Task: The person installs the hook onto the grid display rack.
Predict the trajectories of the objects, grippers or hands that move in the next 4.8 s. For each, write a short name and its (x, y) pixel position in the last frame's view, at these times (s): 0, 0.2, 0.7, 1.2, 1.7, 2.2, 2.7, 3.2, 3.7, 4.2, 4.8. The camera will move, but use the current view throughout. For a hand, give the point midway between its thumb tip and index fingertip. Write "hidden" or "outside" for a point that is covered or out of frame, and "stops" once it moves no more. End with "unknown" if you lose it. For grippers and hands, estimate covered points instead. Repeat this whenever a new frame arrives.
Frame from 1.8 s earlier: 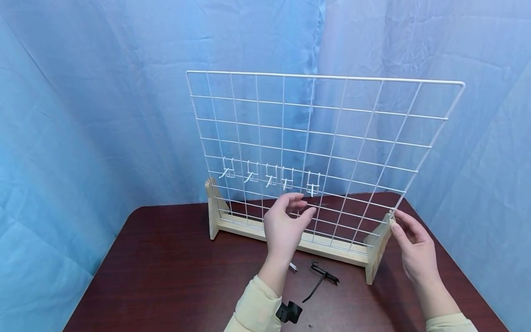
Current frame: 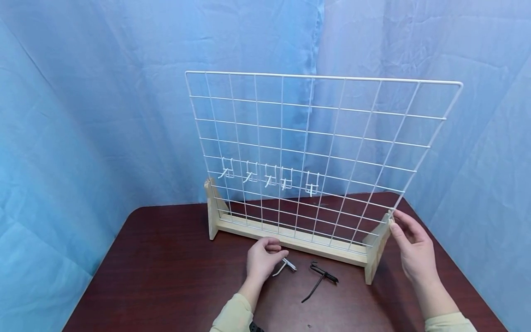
left hand: (287, 246) (286, 250) (286, 257) (286, 259) (287, 262) (286, 264) (284, 266) (282, 265) (283, 260) (284, 258) (286, 254)

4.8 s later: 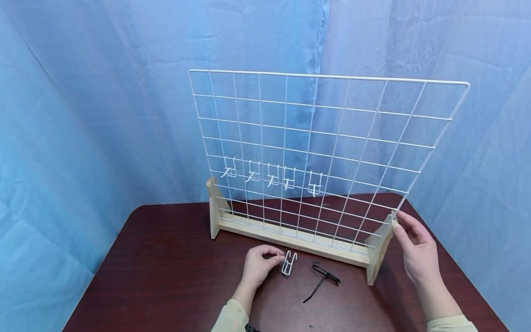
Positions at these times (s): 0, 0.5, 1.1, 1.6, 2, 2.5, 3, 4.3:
white wire hook: (288, 263) (292, 256) (308, 236) (327, 221) (336, 207) (343, 192) (341, 182) (338, 192)
left hand: (288, 254) (293, 247) (309, 230) (327, 214) (337, 199) (346, 183) (346, 175) (342, 199)

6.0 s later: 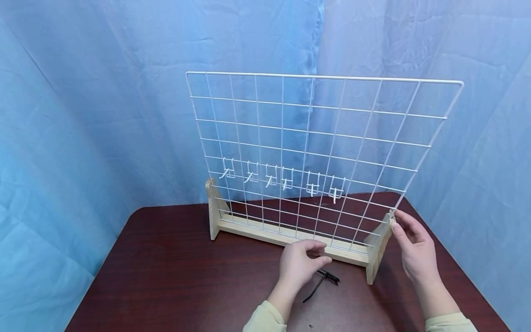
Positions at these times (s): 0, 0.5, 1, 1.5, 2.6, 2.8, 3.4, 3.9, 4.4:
black wire hook: (324, 276) (324, 276) (324, 276) (324, 276) (325, 276) (325, 276) (324, 280) (321, 282) (308, 276)
left hand: (332, 250) (327, 262) (324, 270) (324, 276) (325, 281) (323, 280) (318, 278) (317, 273) (308, 264)

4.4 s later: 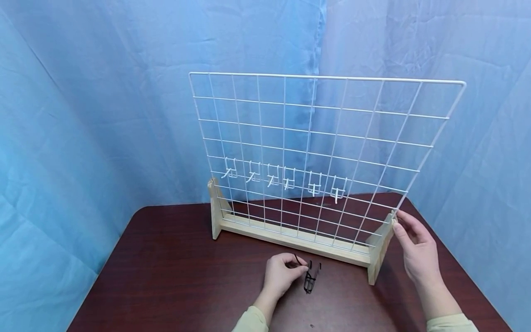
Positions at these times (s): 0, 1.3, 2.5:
black wire hook: (309, 276) (256, 216) hidden
left hand: (310, 264) (254, 210) unknown

